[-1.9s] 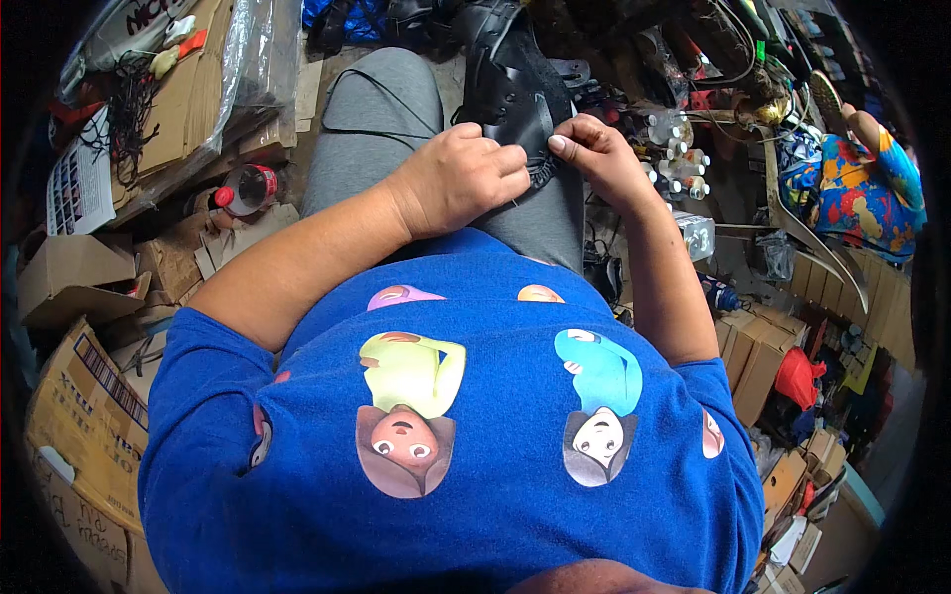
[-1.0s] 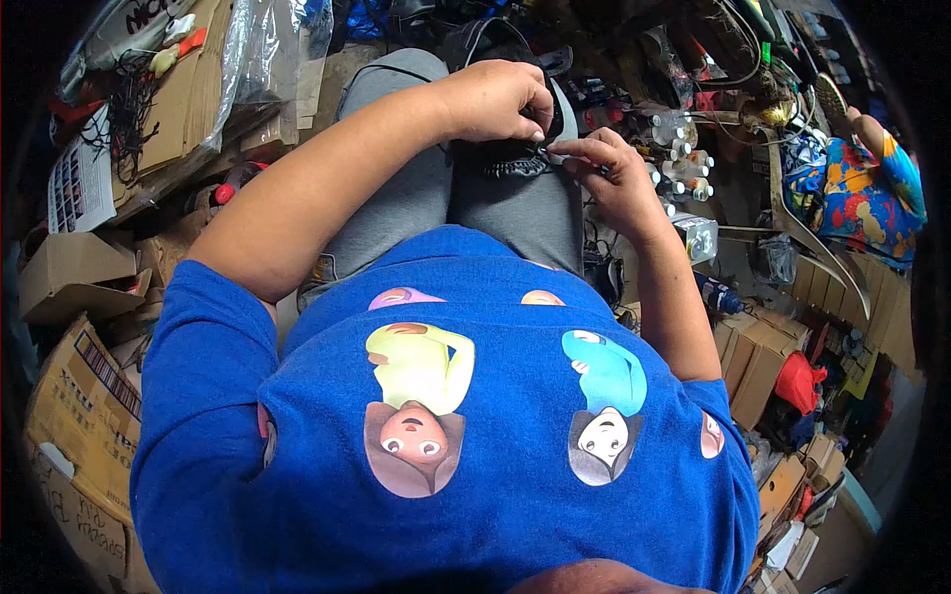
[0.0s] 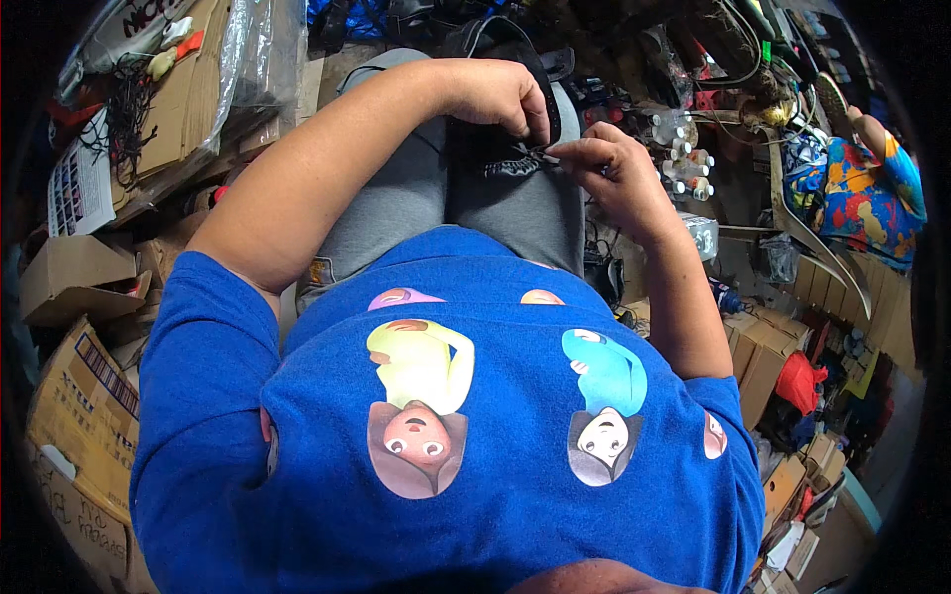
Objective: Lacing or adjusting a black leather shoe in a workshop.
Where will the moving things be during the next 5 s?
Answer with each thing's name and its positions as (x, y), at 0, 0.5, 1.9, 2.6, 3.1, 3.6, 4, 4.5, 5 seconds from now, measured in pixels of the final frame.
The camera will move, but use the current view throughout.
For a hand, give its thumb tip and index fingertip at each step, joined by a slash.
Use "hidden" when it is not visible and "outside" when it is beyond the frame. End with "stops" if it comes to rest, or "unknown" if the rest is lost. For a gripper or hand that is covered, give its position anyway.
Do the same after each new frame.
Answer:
black leather shoe: (505, 113) (518, 98) (502, 100) stops
black lace: (440, 151) (387, 70) (442, 151) (370, 117) stops
left hand: (516, 138)/(541, 143) (512, 136)/(521, 118) (416, 112)/(448, 94) (475, 155)/(493, 145) (476, 157)/(493, 156) (479, 161)/(493, 160) (480, 161)/(495, 161) (480, 161)/(493, 163) (480, 170)/(494, 168)
right hand: (575, 175)/(557, 153) (567, 153)/(549, 147) (554, 196)/(534, 171) (567, 191)/(542, 168) (570, 170)/(542, 160) (567, 172)/(544, 162) (568, 174)/(544, 163) (567, 175)/(544, 163) (568, 184)/(544, 166)

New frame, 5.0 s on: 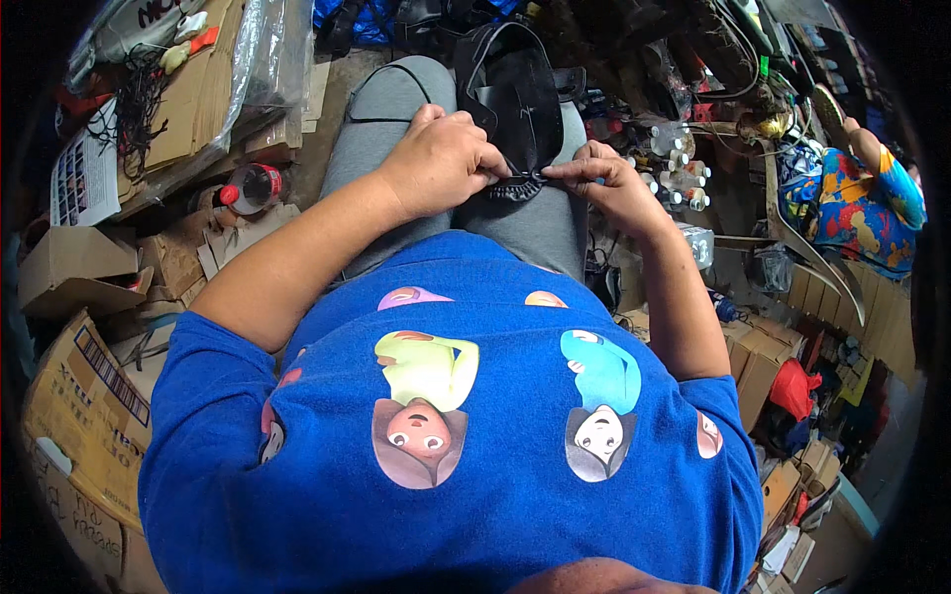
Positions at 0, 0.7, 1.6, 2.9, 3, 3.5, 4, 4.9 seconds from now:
black lace: (382, 120) (427, 78) (428, 79) (429, 80) (429, 80) (436, 92) stops
left hand: (485, 178)/(499, 176) (502, 157)/(512, 157) (486, 169)/(502, 163) (476, 165)/(488, 164) (476, 169)/(488, 165) (486, 191)/(491, 183) (494, 168)/(500, 159) (494, 165)/(501, 159)
right hand: (570, 193)/(546, 175) (568, 185)/(545, 169) (564, 191)/(545, 169) (557, 190)/(545, 164) (556, 190)/(544, 164) (550, 203)/(543, 175) (551, 185)/(544, 161) (551, 182)/(542, 158)

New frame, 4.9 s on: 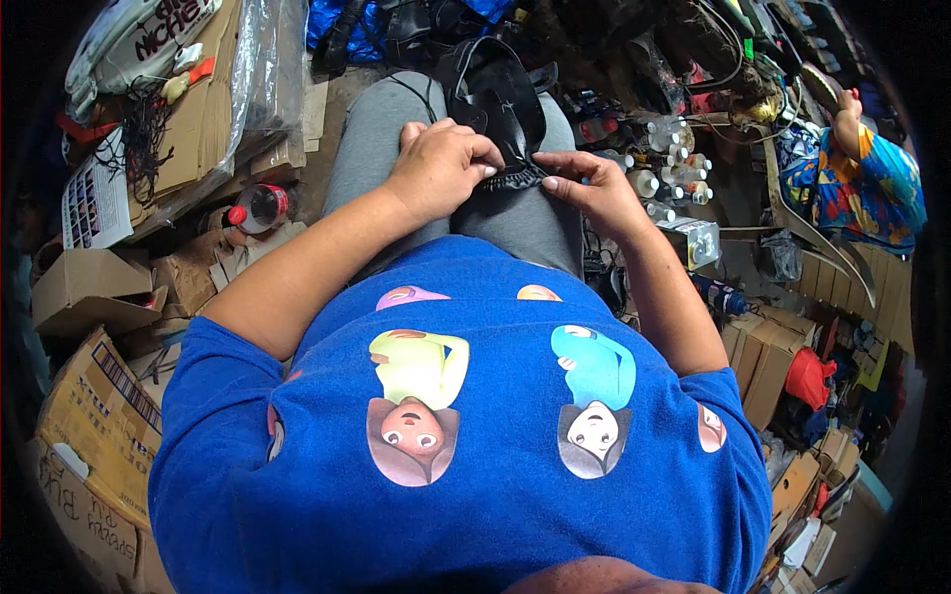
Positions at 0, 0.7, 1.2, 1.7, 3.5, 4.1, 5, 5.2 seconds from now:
black leather shoe: (498, 110) (498, 112) (498, 111) (500, 112) (499, 119) (478, 109) (468, 115) (470, 114)
black lace: (426, 102) (423, 99) (423, 98) (424, 99) (417, 103) (397, 105) (395, 119) (393, 117)
left hand: (487, 173)/(492, 166) (473, 166)/(495, 160) (475, 165)/(495, 162) (474, 166)/(494, 162) (467, 167)/(494, 172) (462, 176)/(476, 173) (441, 182)/(464, 176) (434, 182)/(465, 177)
right hand: (543, 185)/(533, 162) (560, 174)/(540, 163) (560, 174)/(541, 165) (560, 175)/(542, 165) (552, 190)/(533, 176) (537, 184)/(516, 168) stops

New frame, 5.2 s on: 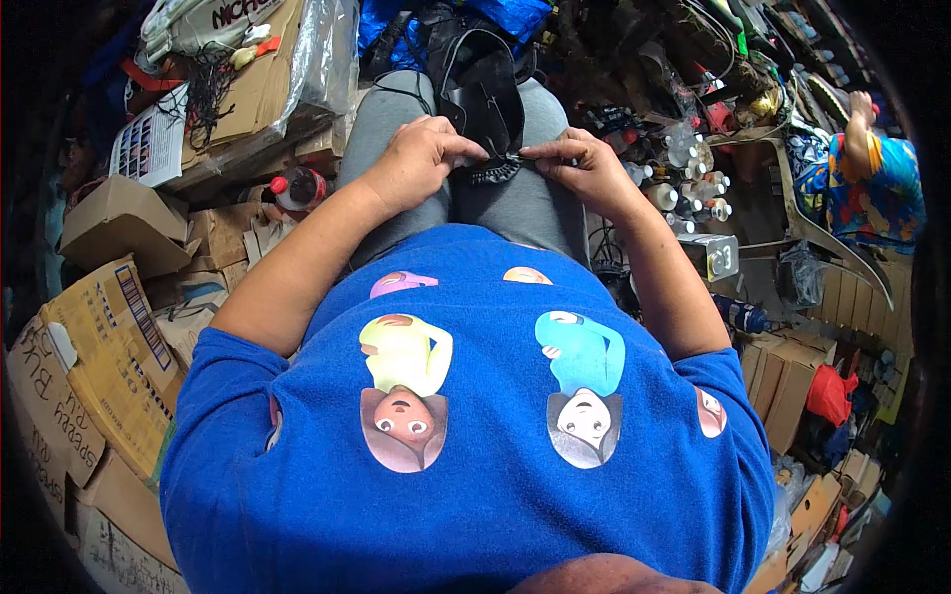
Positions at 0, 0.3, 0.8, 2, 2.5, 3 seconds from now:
black leather shoe: (486, 102) (486, 103) (485, 102) (493, 97) (472, 105) (451, 78)
black lace: (421, 101) (420, 103) (422, 101) (431, 93) (416, 97) (400, 112)
left hand: (452, 161)/(480, 157) (444, 161)/(480, 155) (463, 158)/(484, 150) (483, 143)/(489, 129) (429, 141)/(431, 132) (421, 43)/(411, 41)
right hand: (541, 171)/(525, 153) (542, 171)/(523, 152) (535, 167)/(522, 148) (538, 159)/(531, 139) (505, 129)/(510, 104) (483, 120)/(494, 108)

